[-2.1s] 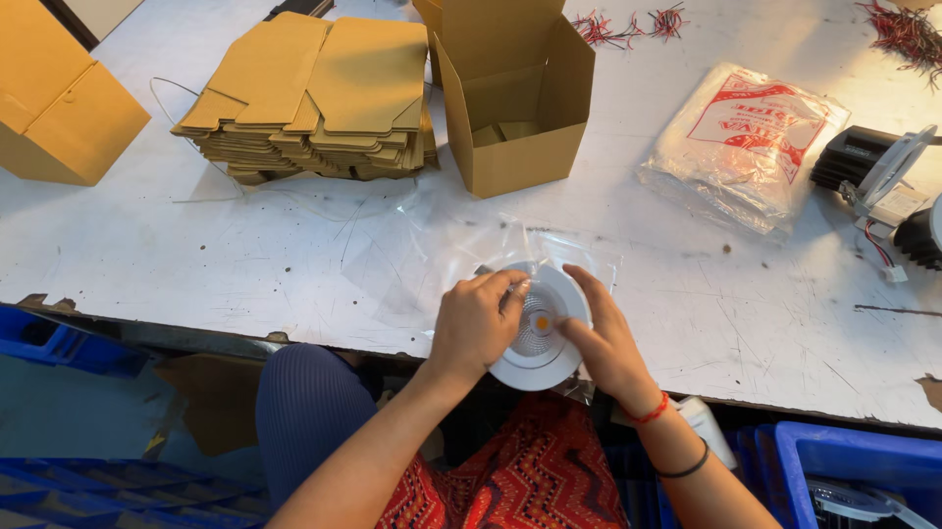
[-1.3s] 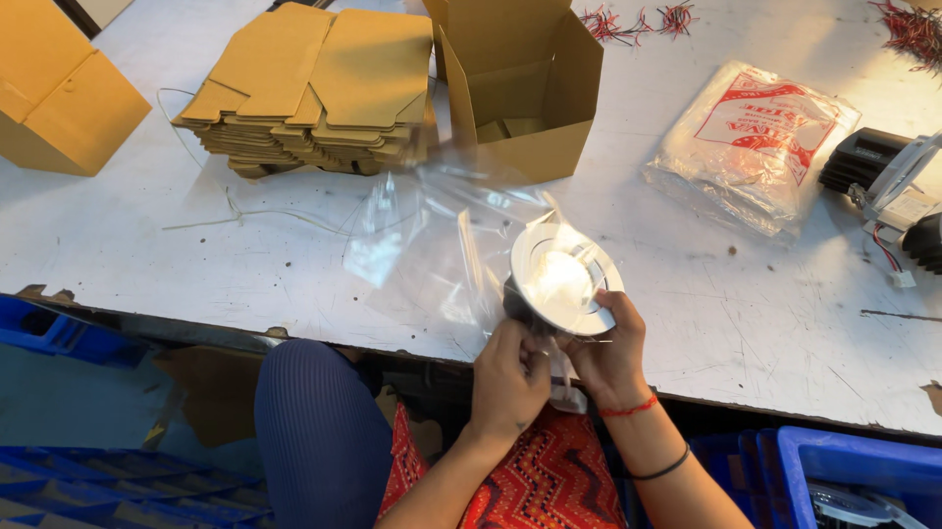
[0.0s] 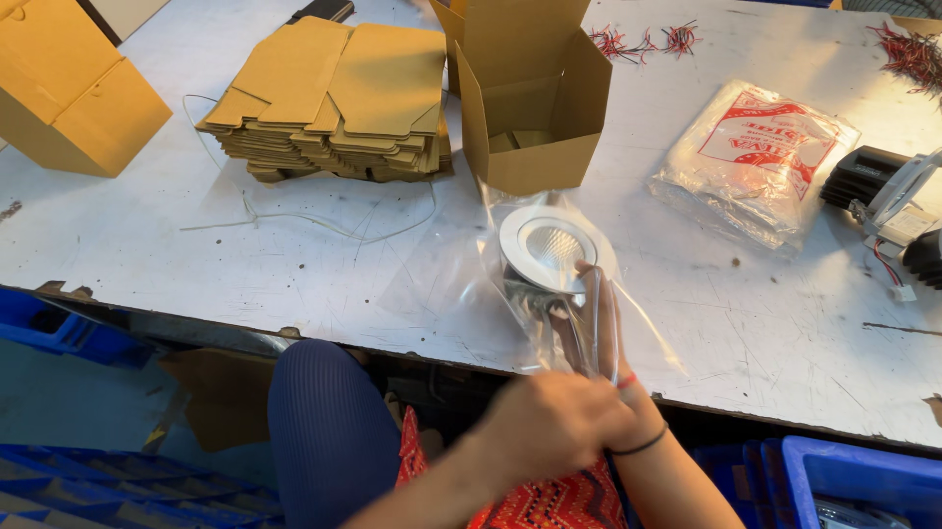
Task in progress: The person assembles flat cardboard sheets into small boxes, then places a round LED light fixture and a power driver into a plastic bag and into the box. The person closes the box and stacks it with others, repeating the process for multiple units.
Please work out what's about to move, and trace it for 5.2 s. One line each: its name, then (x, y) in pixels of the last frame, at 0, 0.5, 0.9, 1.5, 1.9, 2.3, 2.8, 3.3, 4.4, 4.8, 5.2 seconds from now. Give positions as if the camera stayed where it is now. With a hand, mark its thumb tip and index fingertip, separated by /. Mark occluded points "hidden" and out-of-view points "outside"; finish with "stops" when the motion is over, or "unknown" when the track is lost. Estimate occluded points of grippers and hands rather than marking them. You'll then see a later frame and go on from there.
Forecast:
round white LED downlight: (548, 253) (541, 281) (523, 263) (740, 1) (556, 113) (556, 178) (581, 188) (583, 215) (550, 195) (558, 224) (544, 194)
clear plastic bag: (556, 287) (563, 306) (564, 303) outside (559, 123) (569, 194) (589, 190) (600, 222) (538, 197) (553, 229) (538, 195)
white power driver with wires: hidden hidden (514, 437) (644, 233) (603, 230) (637, 289) (637, 289) (699, 276) (633, 214) (614, 196) (613, 200)
brown cardboard box: (533, 115) (533, 115) (533, 115) (533, 115) (574, 156) (575, 175) stops
left hand: (604, 409)/(620, 406) (525, 320)/(539, 288) (546, 313)/(560, 279) (524, 93)/(448, 66) (511, 170)/(502, 131) (507, 189)/(497, 151) (552, 194)/(566, 153) (577, 215)/(604, 211) (587, 260)/(598, 247) (550, 212)/(559, 211) (563, 265)/(551, 251)
right hand: (553, 308)/(579, 270) (553, 328)/(602, 274) (790, 416)/(765, 299) (705, 84)/(725, 50) (603, 167)/(617, 72) (603, 222)/(589, 159) (649, 238)/(677, 192) (694, 309)/(728, 252) (620, 246)/(621, 233) (606, 250)/(609, 256) (570, 252)/(591, 250)

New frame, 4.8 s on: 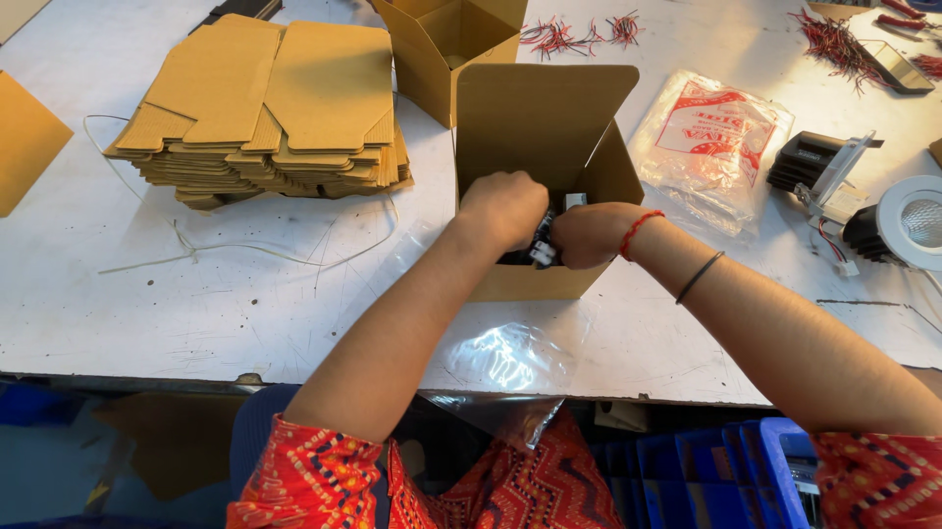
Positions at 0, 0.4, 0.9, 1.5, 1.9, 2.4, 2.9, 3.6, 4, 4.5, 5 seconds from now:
round white LED downlight: (527, 244) (511, 215) (511, 215) (511, 215) hidden hidden hidden hidden hidden hidden hidden
clear plastic bag: (523, 250) (506, 219) (506, 219) hidden hidden hidden hidden hidden hidden hidden hidden
white power driver with wires: (575, 203) (574, 206) (565, 220) hidden hidden hidden hidden hidden hidden hidden hidden
brown cardboard box: (539, 203) (539, 203) (539, 203) (545, 220) (539, 244) (538, 253) (529, 241) (485, 204) (76, 320) (147, 254) (147, 254)
clear plastic bag: (493, 353) (493, 353) (493, 353) (493, 353) (493, 353) (493, 353) (493, 353) (493, 353) (493, 353) (429, 308) (452, 264)
left hand: (514, 225)/(523, 223) (533, 280)/(519, 266) (440, 136)/(409, 106) (528, 186)/(502, 160) (476, 213)/(498, 200) (497, 304)/(527, 200) (514, 320)/(521, 210) (474, 250)/(426, 142) (121, 327)/outside (518, 379)/(508, 308) (528, 259)/(528, 245)
right hand: (573, 258)/(575, 263) (536, 262)/(556, 258) (695, 129)/(666, 128) (575, 195)/(581, 159) (608, 225)/(578, 204) (588, 296)/(533, 200) (583, 294)/(568, 257) (541, 351)/(569, 294) (529, 337)/(550, 289) (523, 297)/(532, 255) (529, 285)/(534, 261)

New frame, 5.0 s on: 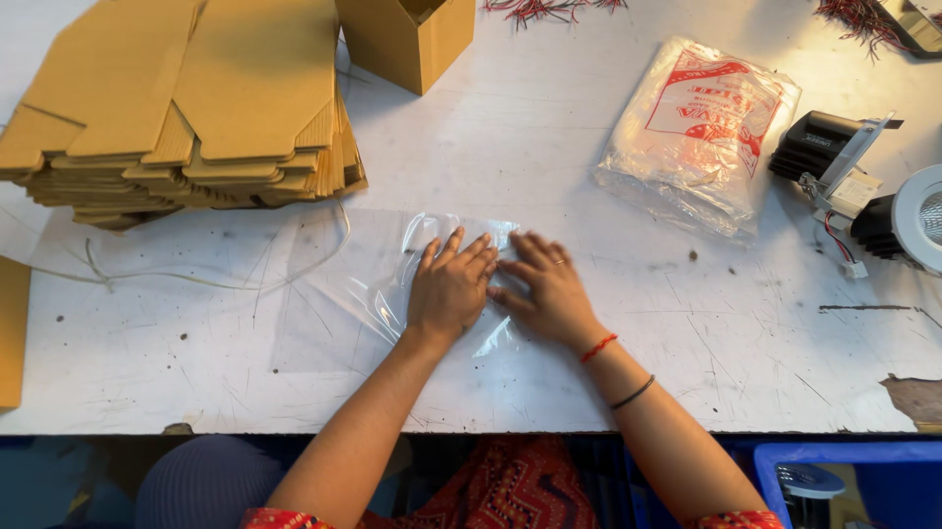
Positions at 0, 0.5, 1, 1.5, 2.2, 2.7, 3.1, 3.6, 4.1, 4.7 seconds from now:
clear plastic bag: (395, 291) (404, 288) (469, 264) (487, 257) (466, 249) (467, 266) (425, 283) (406, 276) (373, 280) (407, 296)
round white LED downlight: (905, 222) (905, 222) (905, 222) (905, 222) outside (834, 301) (576, 275) (576, 275) (517, 300) (564, 339)
white power driver with wires: hidden hidden outside outside outside outside (750, 283) (750, 283) (671, 319) (691, 404)
left hand: (494, 265)/(495, 248) (489, 254)/(481, 234) (438, 252)/(433, 260) (501, 270)/(505, 255) (509, 277)/(512, 259) (510, 278)/(517, 254) (487, 267)/(493, 245) (486, 256)/(482, 247) (480, 259)/(480, 246) (507, 259)/(510, 259)
right hand: (497, 293)/(503, 265) (503, 287)/(498, 287) (536, 246)/(554, 273) (856, 184)/(890, 176) outside (818, 323)/(850, 307) (630, 365)/(700, 256) (627, 271)/(615, 235) (535, 331)/(536, 272) (614, 313)/(575, 298)

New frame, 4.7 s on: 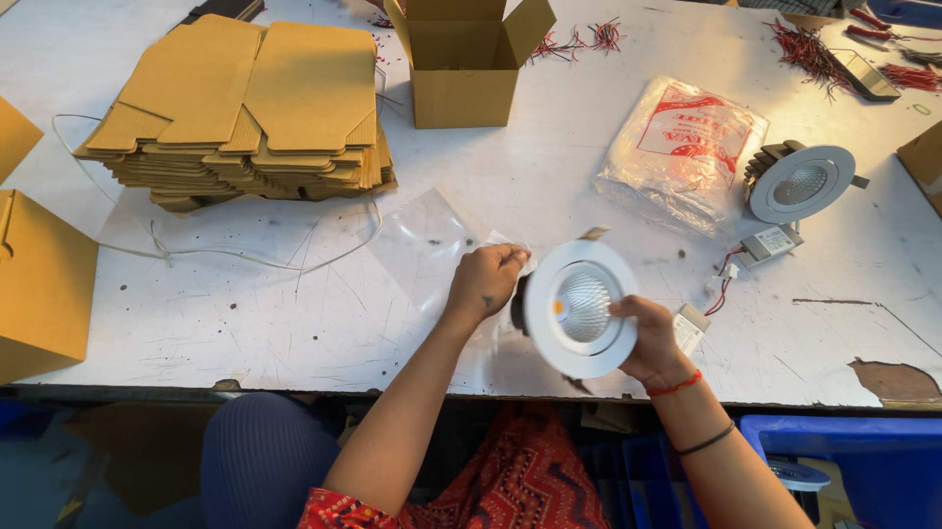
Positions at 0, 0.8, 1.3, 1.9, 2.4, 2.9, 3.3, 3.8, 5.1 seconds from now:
clear plastic bag: (449, 264) (485, 201) (495, 213) (514, 238) (499, 242) (492, 232) (486, 264) (413, 286) (555, 265)
round white LED downlight: (578, 309) (557, 330) (582, 292) (582, 277) (560, 289) (555, 294) (562, 281) (524, 282) (521, 250)
white power driver with wires: (687, 329) (734, 381) stops
left hand: (524, 252)/(526, 254) (498, 264)/(498, 240) (484, 300)/(486, 295) (497, 312)/(486, 321) (498, 314)/(493, 324) (498, 280)/(502, 274) (542, 331)/(539, 329) (552, 269)/(512, 234) (544, 336)/(552, 303)
right hand: (618, 303)/(583, 292) (583, 304)/(561, 282) (614, 269)/(584, 270) (619, 271)/(574, 275) (598, 279)/(564, 278) (589, 281)/(564, 285) (593, 266)/(568, 274) (524, 310)/(540, 264) (557, 265)/(562, 242)

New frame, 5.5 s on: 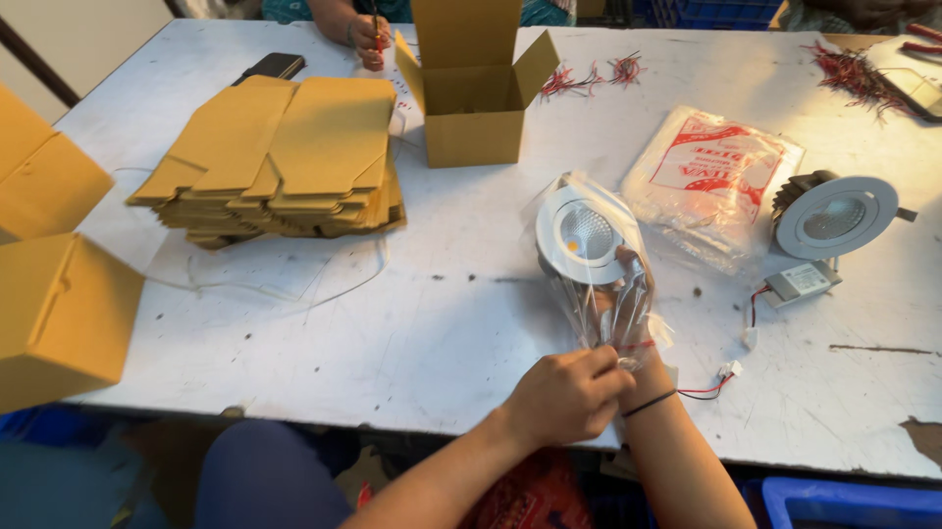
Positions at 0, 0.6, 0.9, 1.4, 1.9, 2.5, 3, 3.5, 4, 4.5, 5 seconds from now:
clear plastic bag: (592, 264) (654, 238) (649, 253) (560, 287) (523, 319) (525, 337) (543, 348) (522, 322) (472, 310) (466, 318) (441, 327)
round white LED downlight: (584, 235) (660, 221) (659, 240) (537, 268) (482, 306) (495, 323) (502, 339) (499, 319) (477, 307) (481, 313) (448, 321)
white power driver with wires: (662, 379) (662, 379) (619, 344) (617, 421) (611, 418) (606, 415) (593, 452) (664, 381) (520, 293) (465, 332) (438, 313)
brown cardboard box: (474, 103) (465, 84) (510, 183) (513, 305) (446, 320) (403, 333) stops
left hand: (607, 389)/(615, 377) (484, 152)/(469, 114) (521, 233)/(506, 231) (523, 384)/(522, 370) (523, 396)/(510, 395) (529, 411)/(498, 381) (488, 358)/(552, 307) (498, 353)/(534, 296) (512, 373)/(509, 323) (526, 379)/(512, 362) (395, 320)/(372, 310)
right hand: (624, 250)/(604, 236) (684, 244)/(656, 218) (629, 273)/(633, 269) (548, 315)/(548, 256) (515, 362)/(466, 322) (575, 424)/(560, 393) (603, 469)/(594, 413) (717, 394)/(683, 337) (558, 297)/(559, 282) (548, 357)/(547, 341) (539, 339)/(543, 341)

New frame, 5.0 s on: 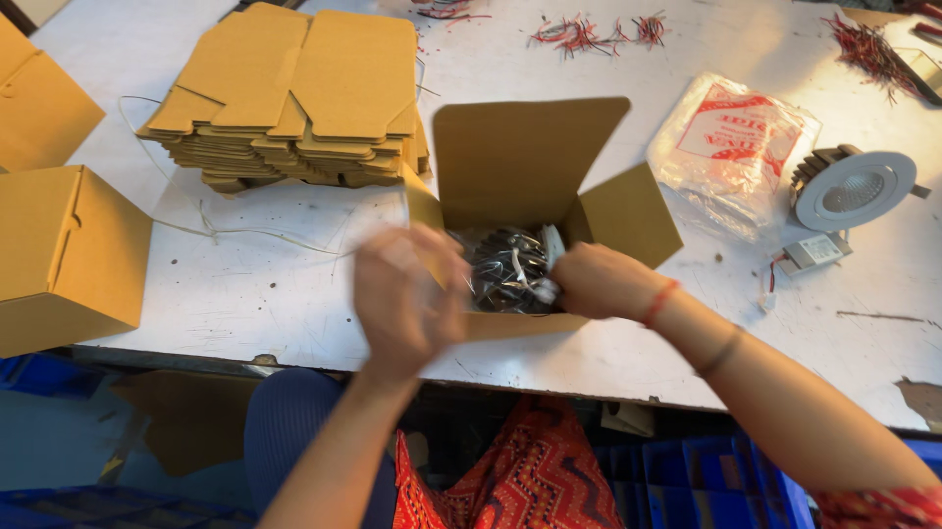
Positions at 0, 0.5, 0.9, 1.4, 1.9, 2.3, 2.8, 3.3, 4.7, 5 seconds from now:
clear plastic bag: (503, 272) (503, 272) (517, 261) (557, 267) (580, 280) (580, 280) hidden hidden hidden hidden
brown cardboard box: (523, 238) (526, 247) (534, 232) (551, 245) (562, 249) (549, 277) (555, 295) (555, 290) (545, 302) (537, 312)
left hand: (456, 263)/(437, 251) (482, 130)/(478, 124) (526, 136)/(476, 133) (539, 186)/(470, 141) (540, 220)/(487, 194) (513, 221)/(515, 198) (501, 364)/(540, 245) (528, 345)/(545, 260) (485, 325)/(471, 285) (469, 281)/(478, 266)
right hand: (568, 294)/(571, 296) (531, 335)/(531, 331) (513, 321)/(530, 299) (560, 324)/(572, 295) (749, 236)/(734, 230) (592, 247)/(594, 217) (617, 366)/(575, 260) (605, 347)/(593, 318) (678, 285)/(672, 272) (638, 286)/(580, 289)

